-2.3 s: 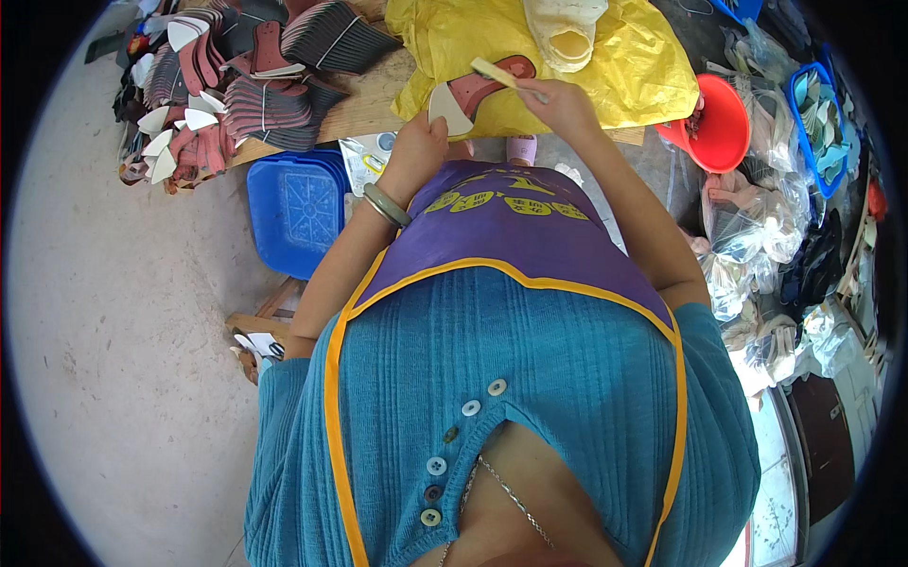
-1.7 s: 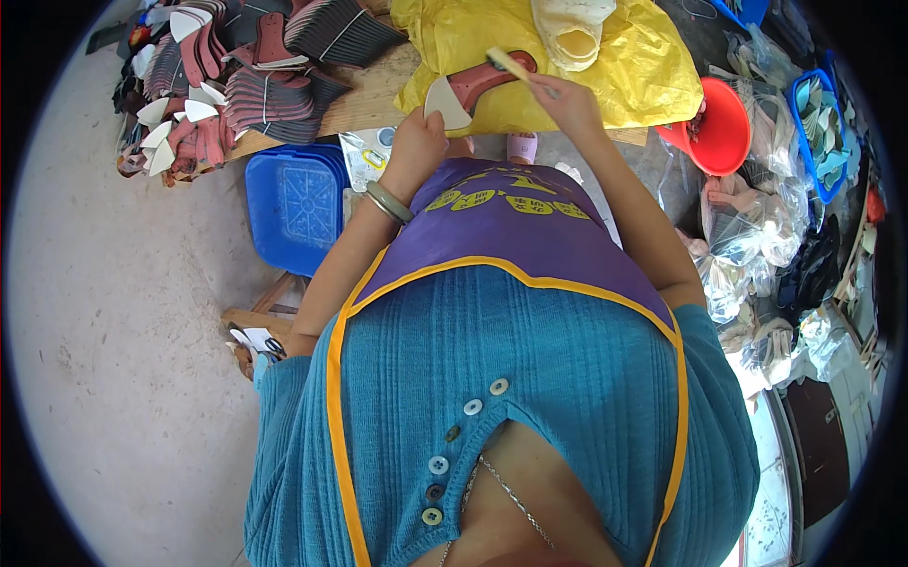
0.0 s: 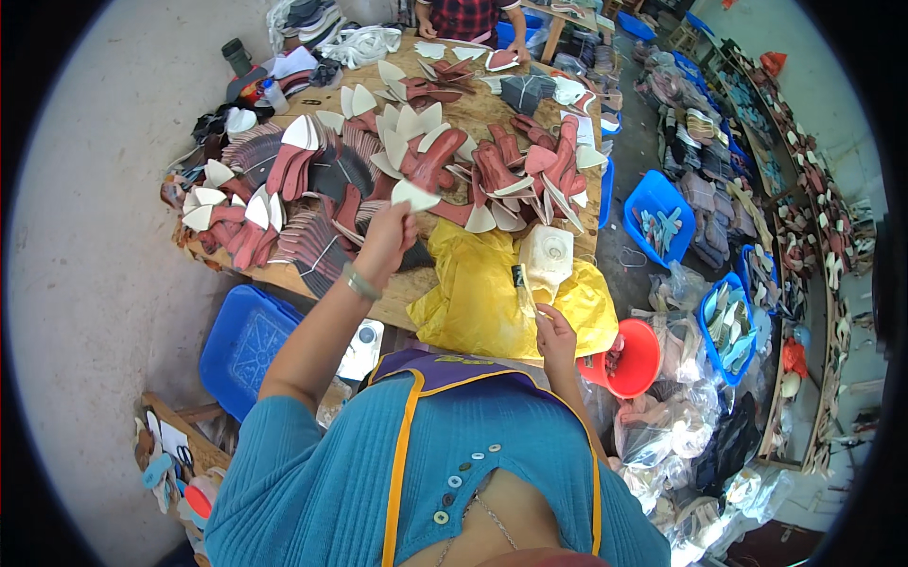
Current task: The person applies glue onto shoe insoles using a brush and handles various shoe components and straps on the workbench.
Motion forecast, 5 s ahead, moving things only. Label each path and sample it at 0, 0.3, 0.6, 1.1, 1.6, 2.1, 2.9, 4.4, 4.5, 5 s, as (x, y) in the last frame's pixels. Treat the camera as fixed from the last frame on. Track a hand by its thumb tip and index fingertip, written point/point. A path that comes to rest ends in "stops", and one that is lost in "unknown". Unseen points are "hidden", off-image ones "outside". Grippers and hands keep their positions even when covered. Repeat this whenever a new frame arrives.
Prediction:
glue brush with pale yellow handle: (529, 295) (558, 307) (580, 349) (614, 309) (563, 169) (603, 191) (608, 199) (666, 262) (669, 269) (671, 272)
red insole with white toe: (437, 207) (488, 120) (542, 145) hidden hidden hidden hidden hidden hidden hidden
left hand: (410, 202)/(409, 212) (477, 124)/(478, 127) (538, 133)/(541, 141) (537, 136)/(535, 151) (498, 192)/(518, 180) (522, 199)/(543, 187) (545, 258)/(538, 186) outside outside outside
right hand: (536, 317)/(535, 308) (558, 341)/(563, 323) (587, 370)/(581, 361) (602, 323)/(600, 315) (531, 196)/(562, 177) (568, 209)/(598, 202) (574, 213)/(597, 201) (646, 264)/(648, 258) (647, 267)/(649, 262) (649, 271)/(652, 265)

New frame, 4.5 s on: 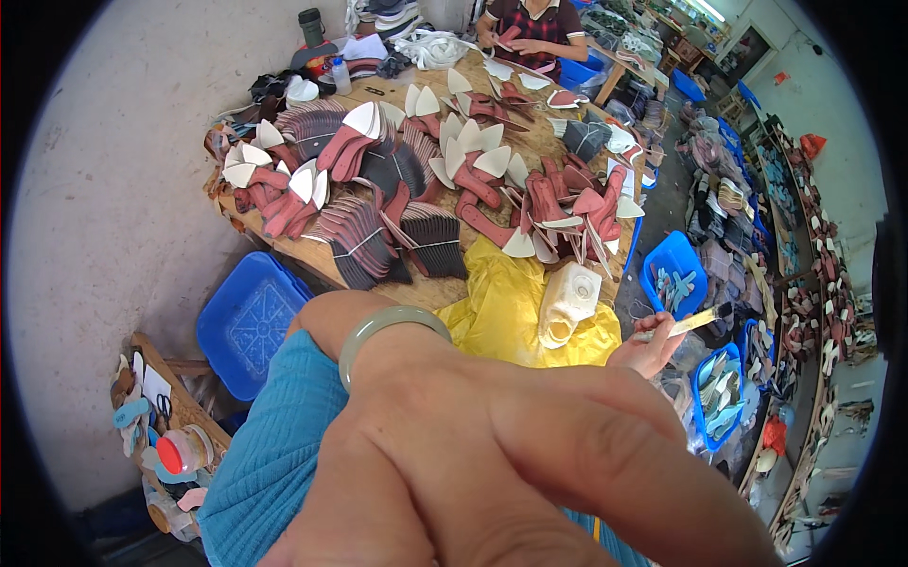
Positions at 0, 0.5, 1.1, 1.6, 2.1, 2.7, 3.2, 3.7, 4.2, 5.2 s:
glue brush with pale yellow handle: (690, 325) (690, 328) (692, 337) (712, 322) (845, 435) hidden (850, 434) (826, 453) (782, 399) (706, 331)
left hand: outside/(558, 549) outside/(680, 538) outside/(437, 558) unknown
right hand: (671, 319)/(673, 316) (673, 324)/(675, 319) (674, 325)/(682, 317) (693, 318)/(710, 307) (802, 476)/(854, 393) unknown

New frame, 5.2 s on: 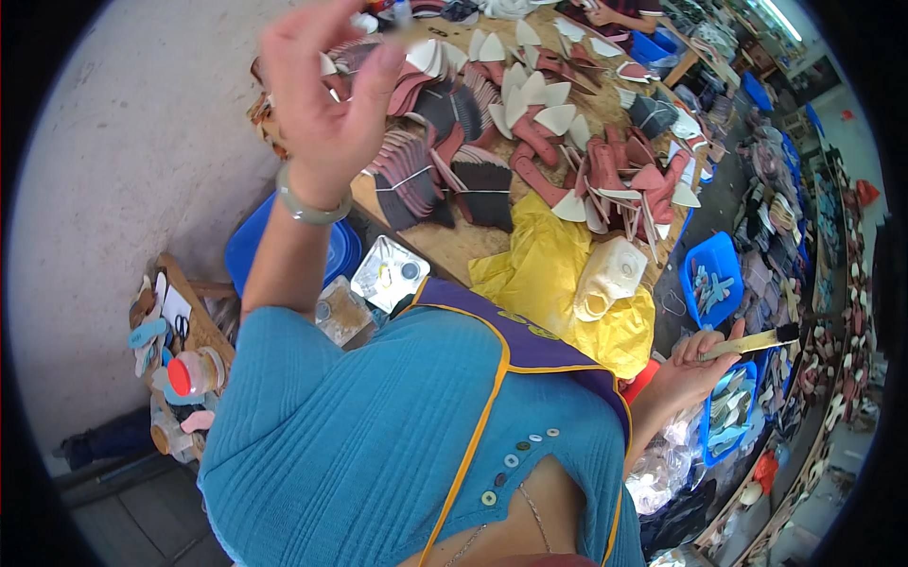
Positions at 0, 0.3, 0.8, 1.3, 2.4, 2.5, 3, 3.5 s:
glue brush with pale yellow handle: (743, 344) (723, 313) (710, 340) (704, 358) (707, 376) (702, 358) (624, 333) (595, 315)
red insole with white toe: (447, 147) (447, 147) (447, 147) (507, 191) (524, 208) (540, 223) (547, 317) (541, 319)
left hand: (371, 55)/(344, 5) (392, 152)/(388, 146) (451, 162)/(461, 175) (473, 212)/(476, 206) (504, 195)/(499, 192) (514, 204)/(515, 208) (512, 295)/(516, 305) (501, 306)/(502, 311)
right hand: (739, 353)/(737, 320) (717, 336)/(711, 308) (706, 366)/(696, 338) (697, 384)/(689, 358) (700, 393)/(698, 380) (693, 382)/(690, 371) (624, 355)/(625, 350) (597, 328)/(599, 326)

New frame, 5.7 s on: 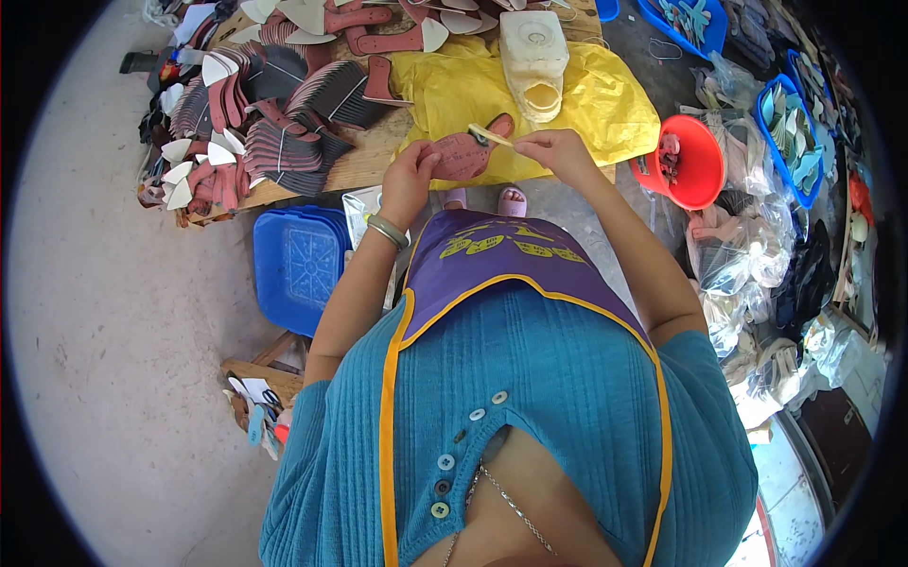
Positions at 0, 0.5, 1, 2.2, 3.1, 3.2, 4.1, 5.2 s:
glue brush with pale yellow handle: (497, 139) (484, 140) (528, 122) (556, 136) (541, 85) (537, 79) (483, 100) (468, 117)
red insole with white toe: (465, 152) (468, 151) (468, 150) (450, 110) (455, 115) (455, 116) (463, 113) (424, 80)
left hand: (435, 157)/(432, 150) (439, 159)/(435, 155) (434, 160)/(431, 157) (424, 154)/(435, 166) (432, 166)/(439, 173) (431, 168)/(439, 175) (434, 160)/(438, 164) (404, 136)/(415, 141)
right hand: (521, 149)/(521, 147) (509, 156)/(508, 148) (538, 135)/(539, 135) (570, 146)/(572, 144) (557, 105)/(560, 99) (555, 100)/(557, 94) (508, 120)/(508, 111) (504, 131)/(501, 122)

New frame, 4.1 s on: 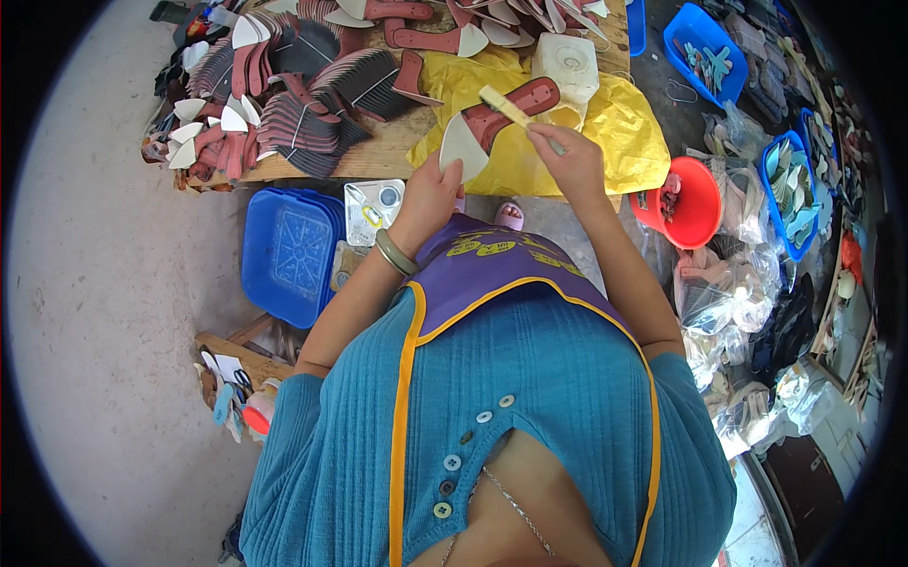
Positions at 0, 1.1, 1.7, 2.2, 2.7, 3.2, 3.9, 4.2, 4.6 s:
glue brush with pale yellow handle: (514, 113) (497, 127) (466, 95) (434, 78) (573, 49) (626, 129) (590, 130) (594, 143) (583, 136)
red insole with white toe: (492, 122) (463, 83) (463, 74) (434, 64) (345, 7) outside hidden hidden hidden
red insole with white toe: (410, 78) (410, 78) (410, 78) (410, 78) (410, 78) (410, 78) (409, 79) (376, 42) (463, 129)
left hand: (457, 163)/(458, 168) (433, 133)/(442, 141) (427, 124)/(434, 131) (393, 112)/(399, 121) (316, 57)/(327, 64) outside (421, 111)/(424, 109) (366, 43)/(367, 34) (431, 138)/(421, 120)
right hand: (534, 137)/(535, 129) (529, 146)/(527, 138) (497, 110)/(497, 104) (469, 91)/(470, 85) (585, 77)/(590, 71) (624, 168)/(631, 161) (604, 163)/(610, 159) (607, 167)/(612, 164) (591, 145)/(595, 145)

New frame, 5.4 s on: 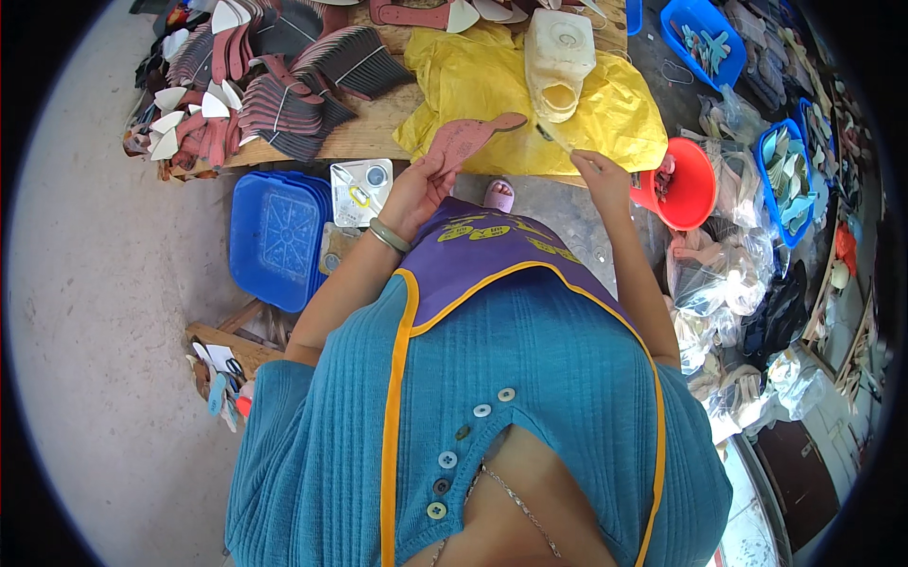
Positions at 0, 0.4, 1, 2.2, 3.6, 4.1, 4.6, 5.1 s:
glue brush with pale yellow handle: (558, 140) (513, 140) (535, 128) (514, 125) (568, 120) (503, 138) (555, 93) (483, 114)
red insole with white toe: (467, 139) (462, 144) (458, 135) (467, 144) (467, 100) (481, 97) (476, 111) (491, 105)
left hand: (436, 155)/(446, 153) (431, 162)/(442, 160) (416, 138)/(421, 138) (435, 150)/(432, 145) (434, 137)/(433, 150) (447, 135)/(455, 151) (438, 147)/(444, 156) (454, 143)/(454, 152)
right hand: (577, 157)/(578, 154) (535, 162)/(535, 157) (547, 139)/(550, 139) (529, 139)/(531, 138) (578, 143)/(580, 139) (528, 158)/(526, 151) (567, 113)/(569, 108) (504, 132)/(503, 126)

